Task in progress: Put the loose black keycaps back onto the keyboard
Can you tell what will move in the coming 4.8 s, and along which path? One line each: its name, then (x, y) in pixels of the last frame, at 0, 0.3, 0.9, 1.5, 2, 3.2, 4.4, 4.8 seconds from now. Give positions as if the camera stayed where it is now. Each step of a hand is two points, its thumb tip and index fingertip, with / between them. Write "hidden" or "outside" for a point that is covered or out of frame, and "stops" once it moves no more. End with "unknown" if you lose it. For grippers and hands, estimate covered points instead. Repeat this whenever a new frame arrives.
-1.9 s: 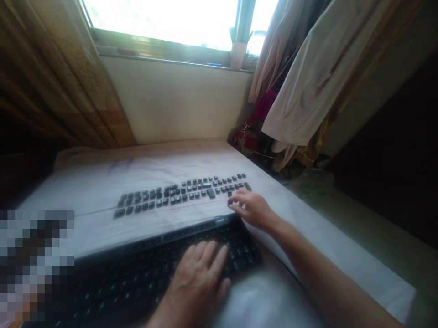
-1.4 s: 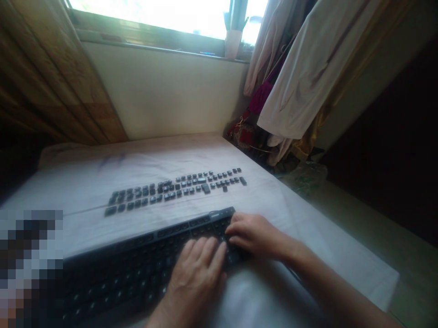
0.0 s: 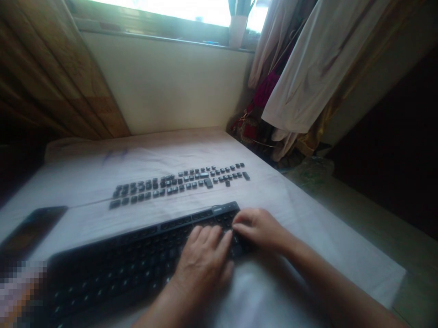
small black keycap: (228, 184) (228, 184) (228, 183) (230, 189) (242, 196) (243, 221) (239, 224) (239, 225)
left hand: (229, 258)/(231, 234) (229, 258)/(231, 235) (228, 258)/(230, 232) (229, 258)/(231, 233) (229, 257)/(231, 233) (237, 262)/(238, 231) (232, 258)/(235, 233) (234, 258)/(237, 231)
right hand: (235, 226)/(232, 230) (235, 227)/(232, 231) (233, 185)/(228, 181) (232, 192)/(230, 190) (243, 201)/(240, 199) (244, 231)/(241, 230) (243, 227)/(241, 227) (241, 229)/(239, 231)

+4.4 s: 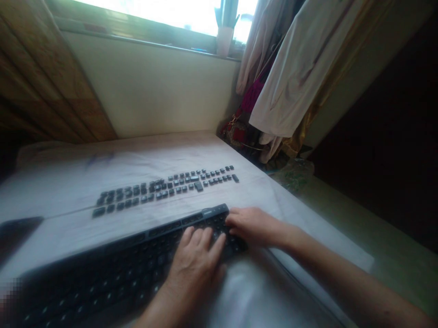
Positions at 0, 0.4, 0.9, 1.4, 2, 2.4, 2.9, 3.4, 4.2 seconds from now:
black keyboard: (134, 270) (134, 270) (134, 270) (134, 270) (150, 272) (181, 253) (173, 264) stops
wide black keycap: (99, 212) (99, 212) (99, 212) (99, 212) (99, 212) (99, 212) (95, 216) (95, 217) (115, 251)
left hand: (221, 262)/(224, 237) (223, 262)/(226, 234) (221, 261)/(226, 235) (211, 265)/(218, 236) (160, 286)/(169, 256) (208, 272)/(203, 238) (102, 216)/(100, 207) (96, 218)/(92, 209) (94, 261)/(101, 253)
right hand: (232, 230)/(230, 230) (230, 232)/(228, 234) (230, 227)/(229, 229) (228, 223)/(227, 226) (215, 203)/(214, 207) (226, 194)/(230, 202) (196, 184)/(199, 193) (185, 195)/(187, 201) (139, 240)/(132, 239)

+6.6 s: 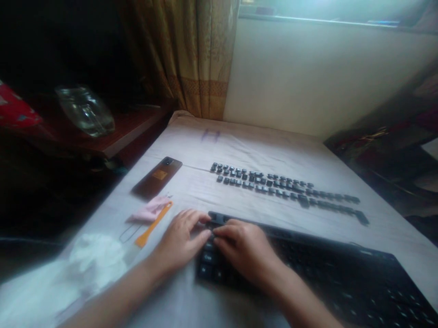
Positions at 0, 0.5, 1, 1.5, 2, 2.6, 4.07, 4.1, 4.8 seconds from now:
left hand: (204, 231)/(208, 223) (203, 231)/(208, 223) (204, 231)/(209, 225) (204, 232)/(209, 226) (202, 231)/(208, 225) (202, 218)/(206, 223) stops
right hand: (217, 239)/(211, 240) (216, 232)/(216, 239) (220, 233)/(215, 238) (221, 234)/(215, 239) (222, 234)/(216, 241) (232, 195)/(227, 196) (224, 181)/(222, 181) (222, 181)/(220, 181) (220, 178)/(216, 179)

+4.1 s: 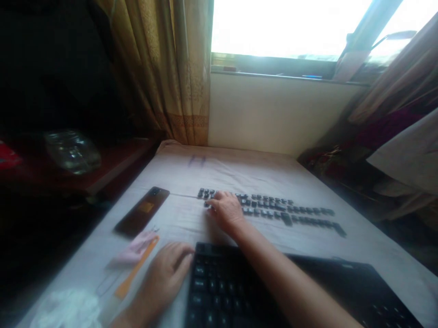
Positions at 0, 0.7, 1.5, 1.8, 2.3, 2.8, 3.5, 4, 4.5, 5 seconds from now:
small black keycap: (207, 204) (205, 202) (209, 258) (207, 262) (216, 265) (214, 271) stops
left hand: (190, 254)/(194, 257) (189, 253)/(194, 256) (200, 265)/(210, 254) (202, 266)/(206, 260) (198, 263)/(203, 254) (200, 278)/(212, 273) (202, 281)/(212, 275) (205, 280)/(213, 276) (198, 277)/(208, 272) (204, 276)/(208, 266)
right hand: (210, 207)/(208, 206) (207, 204)/(204, 205) (212, 257)/(208, 269) (216, 266)/(208, 261) (221, 270)/(217, 268) (220, 274)/(214, 273) (218, 272)/(211, 271) (217, 271)/(211, 272) (217, 275)/(214, 271) (216, 273)/(217, 272)

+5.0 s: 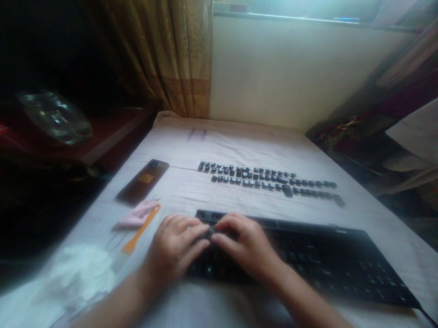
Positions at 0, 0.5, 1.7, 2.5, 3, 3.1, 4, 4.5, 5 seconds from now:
left hand: (203, 238)/(207, 230) (203, 238)/(206, 234) (196, 232)/(205, 226) (204, 236)/(210, 233) (204, 235)/(209, 233) (204, 235)/(209, 233) (200, 235)/(207, 232) (198, 240)/(212, 235) (196, 240)/(207, 227)
right hand: (215, 236)/(216, 235) (213, 238)/(213, 243) (218, 233)/(214, 231) (219, 235)/(212, 233) (218, 235)/(212, 234) (217, 236)/(212, 234) (220, 231)/(215, 236) (226, 229)/(221, 234) (216, 235)/(210, 236)

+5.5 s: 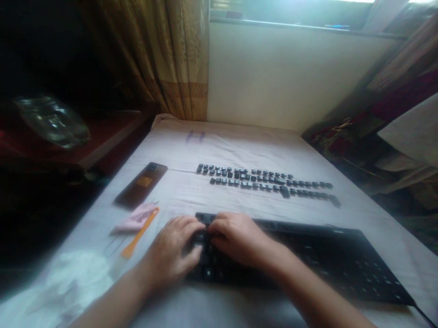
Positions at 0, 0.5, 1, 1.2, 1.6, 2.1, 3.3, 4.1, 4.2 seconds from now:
small orange brush: (139, 235) (139, 235) (139, 235) (138, 234) (138, 233) (143, 240) (238, 219) (153, 241) (152, 242)
left hand: (195, 245)/(205, 230) (200, 242)/(207, 232) (182, 236)/(189, 231) (158, 230)/(163, 227) (141, 231)/(140, 228) (140, 240)/(146, 236) (196, 225)/(198, 225) (148, 255)/(150, 240) (140, 241)/(138, 229)
right hand: (214, 239)/(209, 239) (252, 221)/(245, 219) (261, 226)/(254, 226) (264, 225)/(256, 227) (263, 223)/(256, 227) (257, 231)/(250, 234) (224, 219)/(225, 225) (209, 217)/(205, 211) (210, 221)/(205, 217)

